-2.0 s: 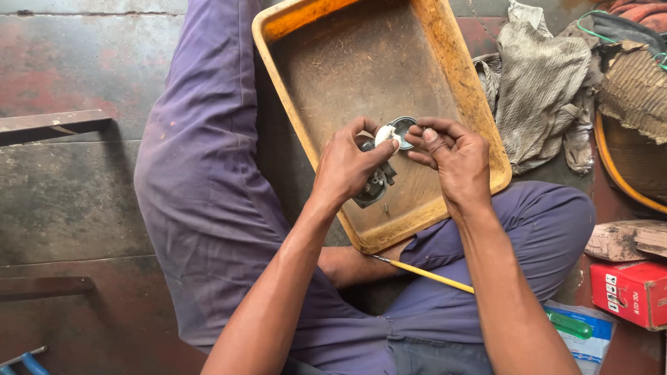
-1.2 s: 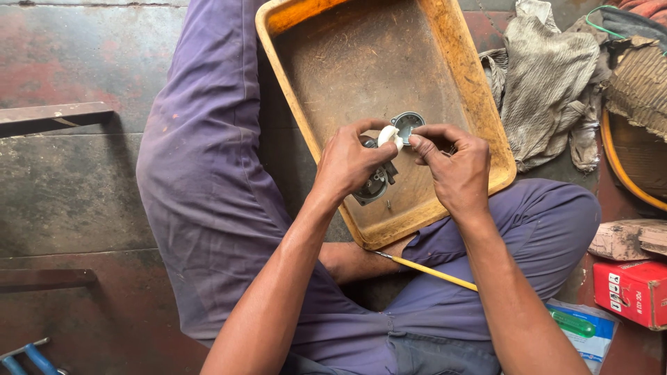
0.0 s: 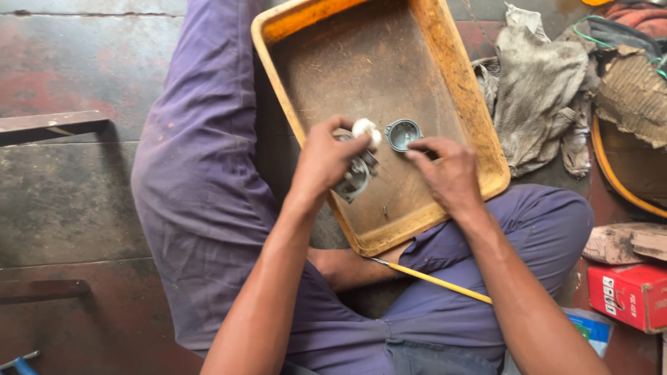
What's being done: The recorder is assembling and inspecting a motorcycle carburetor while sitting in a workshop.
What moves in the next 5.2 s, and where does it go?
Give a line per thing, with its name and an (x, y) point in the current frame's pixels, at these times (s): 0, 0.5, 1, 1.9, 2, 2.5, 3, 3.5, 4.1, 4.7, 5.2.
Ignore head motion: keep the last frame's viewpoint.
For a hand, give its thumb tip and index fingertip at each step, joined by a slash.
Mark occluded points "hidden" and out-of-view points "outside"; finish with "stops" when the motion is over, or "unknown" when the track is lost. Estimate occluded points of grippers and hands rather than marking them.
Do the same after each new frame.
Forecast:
white plastic carburetor float: (366, 130) (363, 127) (366, 130) (368, 134) (368, 134) (371, 140) (372, 140) (374, 138) (378, 136) stops
left hand: (369, 135)/(366, 133) (365, 131)/(362, 133) (369, 135)/(367, 136) (371, 143)/(363, 140) (372, 144)/(366, 138) (376, 149)/(370, 137) (377, 152)/(371, 138) (377, 148)/(365, 139) stops
right hand: (410, 154)/(412, 147) (373, 155)/(370, 150) (399, 138)/(400, 129) (381, 140)/(383, 130) (377, 144)/(380, 132) (385, 148)/(385, 137) (383, 147)/(389, 138) (385, 146)/(391, 134) (385, 144)/(392, 137) (382, 143)/(384, 148) (383, 146)/(384, 145)

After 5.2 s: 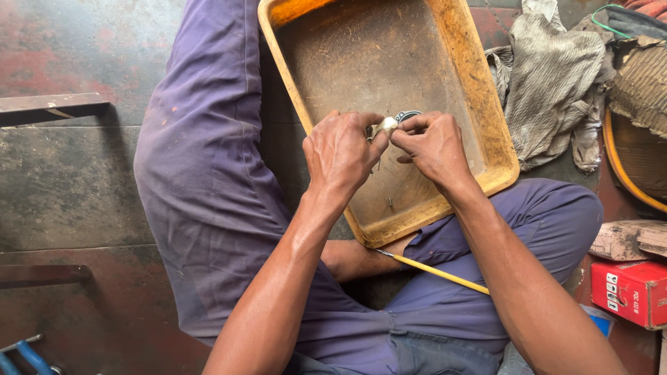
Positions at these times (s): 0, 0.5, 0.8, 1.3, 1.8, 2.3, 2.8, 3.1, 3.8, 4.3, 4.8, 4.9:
white plastic carburetor float: (389, 124) (387, 124) (386, 127) (417, 122) (422, 123) (416, 137) (413, 136) (413, 136) (426, 130) (428, 150) (427, 128) (429, 125)
metal carburetor body: (372, 158) (372, 158) (372, 152) (369, 157) (398, 149) (398, 151) (401, 149) (401, 148) (393, 147) (394, 157) hidden hidden
left hand: (387, 132)/(379, 117) (382, 133)/(378, 118) (381, 134)/(377, 119) (368, 97)/(370, 122) (391, 113)/(386, 129) (391, 118)/(381, 129) (391, 115)/(383, 128) (389, 115)/(383, 128) (378, 115)/(375, 130) (392, 123)/(376, 127) (443, 158)/(423, 125) (436, 148)/(421, 122)
right hand: (392, 133)/(392, 133) (402, 135)/(407, 134) (380, 147)/(393, 118) (404, 137)/(423, 107) (409, 133)/(441, 110) (403, 153)/(438, 130) (399, 156)/(432, 134) (400, 154)/(434, 134) (390, 149)/(387, 130) (424, 131)/(420, 129) (452, 112)/(433, 109) (455, 111)/(440, 106)

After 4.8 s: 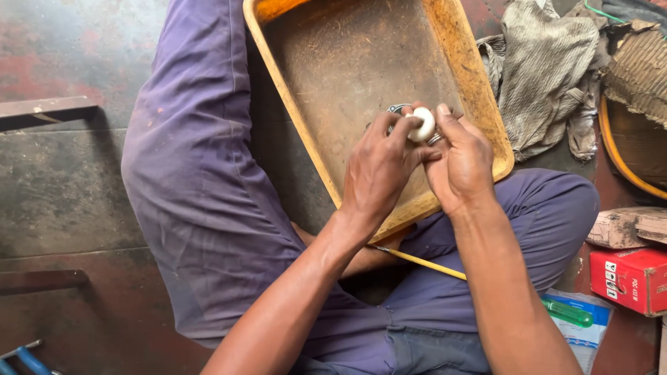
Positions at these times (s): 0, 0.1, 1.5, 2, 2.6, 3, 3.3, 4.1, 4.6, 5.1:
white plastic carburetor float: (421, 124) (422, 120) (406, 101) (406, 102) (406, 103) (404, 103) (404, 104) (411, 117) (450, 113) (444, 112)
metal carburetor body: hidden hidden (383, 159) (383, 159) (383, 159) (383, 159) (383, 159) (383, 159) (376, 140) (411, 147)
left hand: (437, 154)/(416, 121) (430, 143)/(415, 117) (411, 123)/(401, 92) (410, 123)/(399, 92) (410, 124)/(399, 92) (410, 124)/(399, 93) (408, 124)/(399, 93) (414, 133)/(399, 102) (406, 147)/(360, 133) (402, 133)/(405, 124)
right hand: (446, 107)/(427, 104) (448, 106)/(433, 100) (412, 106)/(418, 102) (411, 108)/(417, 103) (411, 105)/(417, 102) (409, 106)/(417, 103) (409, 107)/(416, 104) (406, 137)/(419, 95) (439, 128)/(463, 92) (430, 127)/(465, 100)

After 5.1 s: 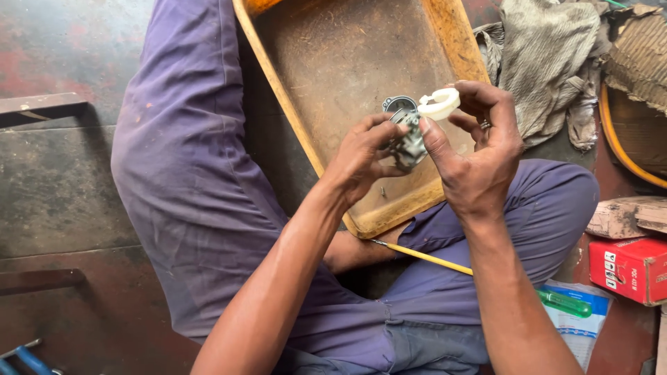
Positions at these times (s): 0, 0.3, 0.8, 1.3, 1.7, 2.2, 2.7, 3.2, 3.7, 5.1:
white plastic carburetor float: (439, 103) (428, 111) (427, 119) (427, 118) (426, 118) (427, 119) (419, 123) (420, 125) (418, 124) (459, 130)
left hand: (397, 126)/(401, 117) (395, 119)/(408, 99) (399, 125)/(412, 94) (400, 123)/(411, 95) (400, 123)/(410, 94) (399, 123)/(410, 94) (395, 109)/(402, 98) (399, 113)/(401, 99) (398, 113)/(397, 99) (392, 111)/(393, 107)
right hand: (424, 120)/(460, 91) (413, 129)/(451, 104) (411, 140)/(450, 115) (411, 138)/(450, 114) (412, 139)/(449, 115) (413, 141)/(448, 115) (406, 145)/(439, 114) (406, 148)/(429, 116) (403, 141)/(423, 110) (467, 108)/(454, 101)

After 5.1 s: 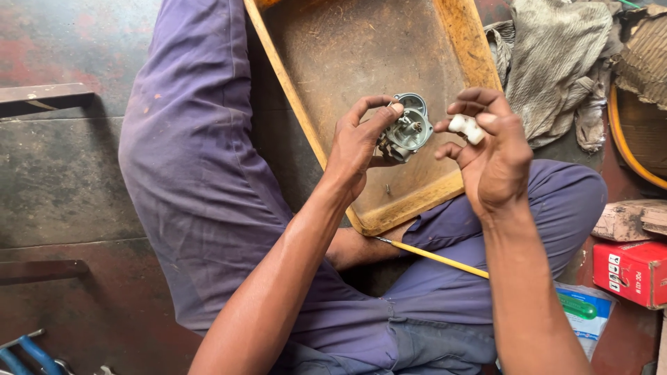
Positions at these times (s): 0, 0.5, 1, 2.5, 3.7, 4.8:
white plastic carburetor float: (467, 128) (439, 137) (421, 144) (404, 111) (407, 113) (409, 115)
metal carburetor body: (402, 133) (387, 138) hidden (387, 128) stops
left hand: (397, 108)/(397, 103) (394, 112)/(385, 101) (381, 109)/(351, 91) (415, 130)/(412, 85) (410, 136)/(414, 86) (412, 139)/(418, 91)
right hand: (476, 105)/(463, 98) (402, 137)/(403, 127) (436, 120)/(425, 122) (417, 106)/(417, 99) (417, 113)/(420, 104) (412, 113)/(421, 105)

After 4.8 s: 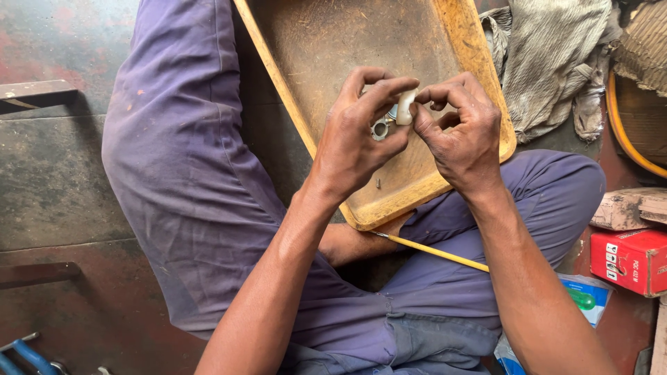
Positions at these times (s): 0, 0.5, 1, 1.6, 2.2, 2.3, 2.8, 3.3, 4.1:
white plastic carburetor float: (405, 106) (408, 104) (407, 106) (408, 101) (471, 128) (496, 144) (463, 124) (398, 51) (392, 57)
left hand: (408, 131)/(415, 82) (409, 131)/(420, 79) (411, 129)/(420, 81) (412, 128)/(412, 75) (461, 160)/(455, 83) (482, 177)/(478, 98) (458, 166)/(435, 89) (405, 87)/(377, 7) (398, 95)/(388, 32)
right hand: (408, 105)/(418, 96) (416, 107)/(422, 99) (416, 107)/(425, 98) (419, 102)/(415, 99) (478, 123)/(446, 118) (500, 138)/(460, 111) (509, 120)/(499, 131) (429, 77)/(426, 69) (405, 60)/(446, 35)

